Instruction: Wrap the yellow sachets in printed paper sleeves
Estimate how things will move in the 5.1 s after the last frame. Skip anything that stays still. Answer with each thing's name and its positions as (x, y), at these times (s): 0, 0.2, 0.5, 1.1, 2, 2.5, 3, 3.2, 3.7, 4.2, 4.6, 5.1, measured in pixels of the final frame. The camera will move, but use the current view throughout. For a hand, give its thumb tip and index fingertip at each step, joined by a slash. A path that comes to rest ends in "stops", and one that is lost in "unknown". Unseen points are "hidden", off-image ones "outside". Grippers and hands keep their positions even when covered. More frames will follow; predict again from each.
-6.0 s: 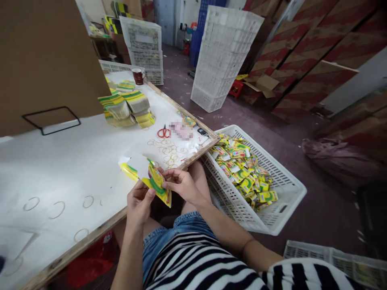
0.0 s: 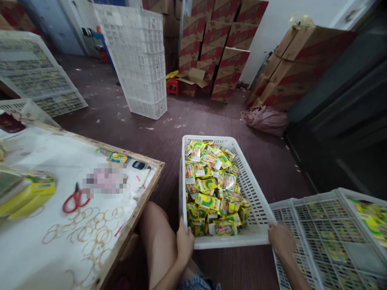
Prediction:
white plastic crate of yellow packets: (223, 192) (220, 186) (212, 178) (213, 180) (216, 202) (217, 232) stops
left hand: (191, 233)/(188, 217) (185, 217)/(185, 202) (173, 195)/(175, 184) (172, 193)/(167, 184) (174, 222)/(163, 211) unknown
right hand: (272, 227)/(270, 230) (264, 219)/(264, 218) (217, 166)/(217, 157) (233, 156)/(238, 151) (232, 207)/(242, 198) outside outside outside outside outside outside outside

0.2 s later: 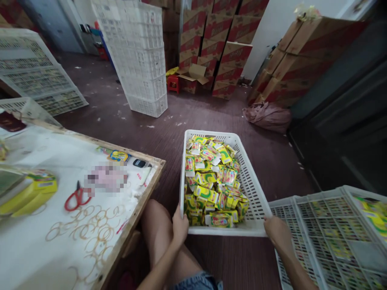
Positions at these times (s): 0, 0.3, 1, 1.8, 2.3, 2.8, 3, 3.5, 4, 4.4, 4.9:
white plastic crate of yellow packets: (221, 184) (212, 175) (213, 177) (216, 200) (217, 232) stops
left hand: (185, 214)/(185, 199) (173, 193)/(175, 181) (172, 191)/(167, 181) (174, 219)/(163, 208) unknown
right hand: (265, 216)/(264, 215) (218, 163)/(218, 155) (234, 153)/(239, 149) (232, 204)/(243, 195) outside outside outside outside outside outside outside

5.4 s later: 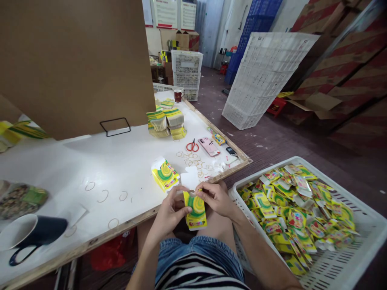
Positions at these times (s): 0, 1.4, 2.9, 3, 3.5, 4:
yellow printed paper sleeve: (195, 208) (195, 199) hidden hidden hidden hidden
yellow printed paper sleeve: (165, 175) (165, 175) (168, 174) (169, 175) (183, 191) (189, 189)
left hand: (194, 209)/(188, 189) (194, 199)/(194, 182) (180, 193)/(179, 176) (179, 192)/(178, 177) (179, 193)/(185, 186) (188, 190)/(176, 176)
right hand: (197, 194)/(196, 197) (198, 191)/(195, 182) (186, 177)/(186, 173) (181, 176)/(180, 175) (189, 187)/(191, 185) (193, 188)/(196, 182)

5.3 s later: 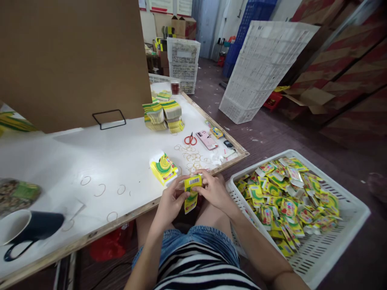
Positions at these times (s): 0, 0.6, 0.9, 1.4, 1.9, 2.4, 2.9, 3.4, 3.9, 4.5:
yellow printed paper sleeve: (163, 168) (163, 168) (163, 168) (165, 167) (167, 177) (179, 186) (186, 199) (194, 191) (197, 192) hidden
left hand: (191, 193)/(190, 177) (192, 191)/(189, 177) (197, 191)/(196, 181) (179, 182)/(178, 170) (164, 178)/(168, 169) (176, 181)/(178, 176) (187, 198)/(182, 184) (187, 188)/(183, 176) (189, 186)/(184, 172) (181, 180)/(178, 169)
right hand: (194, 187)/(192, 176) (196, 185)/(193, 174) (200, 183)/(196, 180) (188, 170)/(189, 165) (182, 180)/(184, 178) (184, 188)/(186, 190) (194, 185)/(191, 181) (198, 175)/(194, 179) (189, 183)/(191, 171) (223, 173)/(225, 167)

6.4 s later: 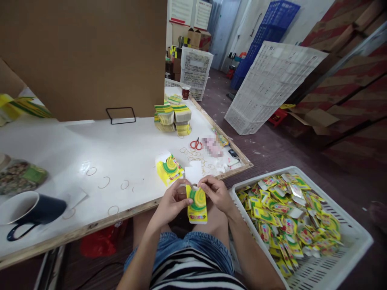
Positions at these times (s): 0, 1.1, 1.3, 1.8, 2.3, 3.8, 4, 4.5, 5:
yellow printed paper sleeve: (196, 201) (194, 195) (193, 196) (192, 193) (192, 193) hidden hidden hidden hidden
yellow printed paper sleeve: (169, 168) (169, 168) (169, 168) (169, 168) (169, 168) (166, 168) (166, 166) (178, 182) (189, 193)
left hand: (194, 200)/(190, 186) (192, 194)/(192, 178) (193, 193)/(190, 178) (191, 193)/(190, 177) (192, 193)/(191, 177) (181, 184)/(183, 174) (177, 183)/(180, 177) (173, 182)/(180, 173) (180, 187)/(192, 182)
right hand: (201, 185)/(199, 189) (198, 188)/(196, 178) (196, 189)/(196, 179) (195, 186)/(195, 176) (195, 187)/(196, 176) (181, 169)/(179, 166) (179, 170)/(178, 167) (190, 182)/(192, 178) (187, 191)/(184, 186)

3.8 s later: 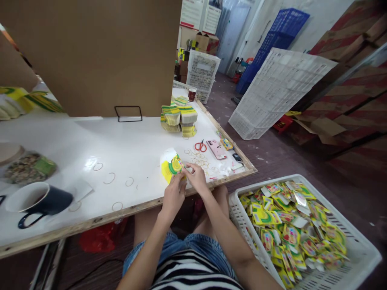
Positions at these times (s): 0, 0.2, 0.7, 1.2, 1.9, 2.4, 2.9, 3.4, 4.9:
yellow printed paper sleeve: (174, 167) (174, 166) (187, 182) (196, 193) (194, 191) (193, 190) (201, 192) (204, 204) (236, 181)
left hand: (185, 184)/(188, 174) (182, 183)/(185, 177) (180, 182)/(186, 173) (187, 187)/(197, 182) (191, 185)/(190, 180) (192, 184)/(189, 186) (197, 195)/(190, 172) (201, 199)/(199, 191) (194, 185)/(193, 173)
right hand: (186, 170)/(184, 166) (184, 170)/(183, 167) (196, 182)/(197, 179) (193, 191)/(190, 187) (196, 191)/(196, 192) (197, 189)/(199, 196) (207, 190)/(206, 173) (208, 190)/(209, 193) (237, 177)/(234, 173)

